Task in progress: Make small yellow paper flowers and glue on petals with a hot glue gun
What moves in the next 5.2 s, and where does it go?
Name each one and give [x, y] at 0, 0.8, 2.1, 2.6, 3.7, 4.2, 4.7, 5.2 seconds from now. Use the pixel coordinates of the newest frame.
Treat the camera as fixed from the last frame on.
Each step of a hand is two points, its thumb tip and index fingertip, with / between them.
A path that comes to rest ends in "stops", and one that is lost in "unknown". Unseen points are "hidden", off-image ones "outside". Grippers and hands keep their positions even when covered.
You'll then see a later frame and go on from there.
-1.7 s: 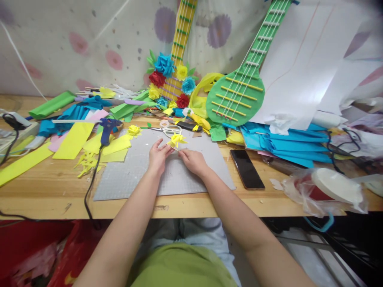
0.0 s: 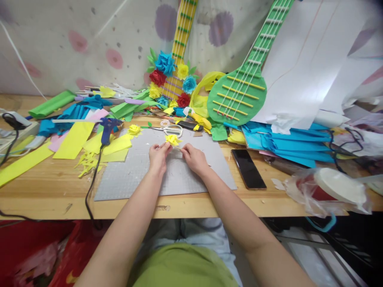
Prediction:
left hand: [169, 143]/[158, 144] [170, 143]/[159, 144] [171, 143]/[166, 143] [170, 144]/[167, 142] [173, 146]/[165, 142] [174, 145]/[164, 141] stops

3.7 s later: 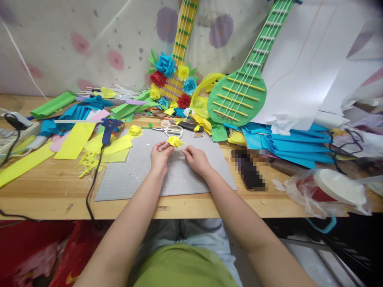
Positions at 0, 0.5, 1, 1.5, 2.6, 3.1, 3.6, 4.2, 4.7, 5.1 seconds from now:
small yellow paper flower: [175, 142] [175, 143] [174, 140] [172, 145] [165, 142] [180, 144] [189, 140] stops
left hand: [173, 147]/[165, 143] [174, 146]/[165, 141] [167, 139]/[163, 140] [170, 140]/[162, 141] [161, 140]/[153, 139] [174, 140]/[169, 138] [179, 147]/[181, 146] [182, 150]/[183, 147] stops
right hand: [183, 151]/[183, 156] [182, 152]/[182, 156] [181, 152]/[182, 152] [182, 156]/[182, 154] [193, 151]/[192, 150] [186, 151]/[186, 152] [193, 148]/[192, 150] stops

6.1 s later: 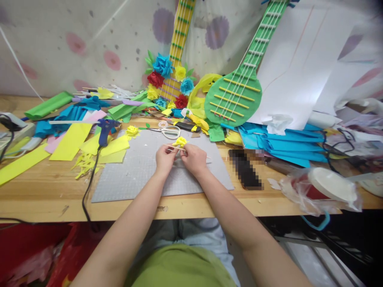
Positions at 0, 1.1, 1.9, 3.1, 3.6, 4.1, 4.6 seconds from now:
small yellow paper flower: [180, 142] [179, 142] [176, 135] [172, 136] [167, 138] [165, 139] [165, 141]
left hand: [180, 148]/[176, 146] [178, 146]/[176, 147] [173, 145]/[174, 141] [170, 142]/[171, 142] [167, 141]/[165, 143] stops

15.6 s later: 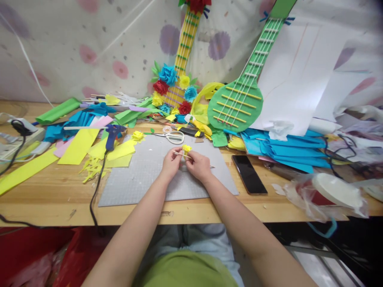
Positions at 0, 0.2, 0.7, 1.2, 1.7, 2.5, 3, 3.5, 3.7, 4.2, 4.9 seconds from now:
small yellow paper flower: [186, 148] [187, 147] [184, 147] [178, 143] [181, 141] [179, 140] [176, 141] [176, 143] [175, 143] [176, 144] [177, 146]
left hand: [184, 153]/[183, 151] [182, 148]/[182, 154] [183, 150]/[179, 154] [176, 146]/[173, 152] [181, 149]/[178, 152] [177, 146]/[176, 148] [176, 146]/[174, 149] [177, 146]/[174, 150] [177, 146]/[174, 150] [176, 147]/[174, 149] [178, 149]/[175, 150]
right hand: [188, 159]/[187, 161] [188, 159]/[186, 160] [187, 159]/[185, 159] [185, 154]/[187, 158] [187, 153]/[189, 158] [183, 154]/[183, 153] [182, 156]/[181, 158] [182, 157]/[182, 156] stops

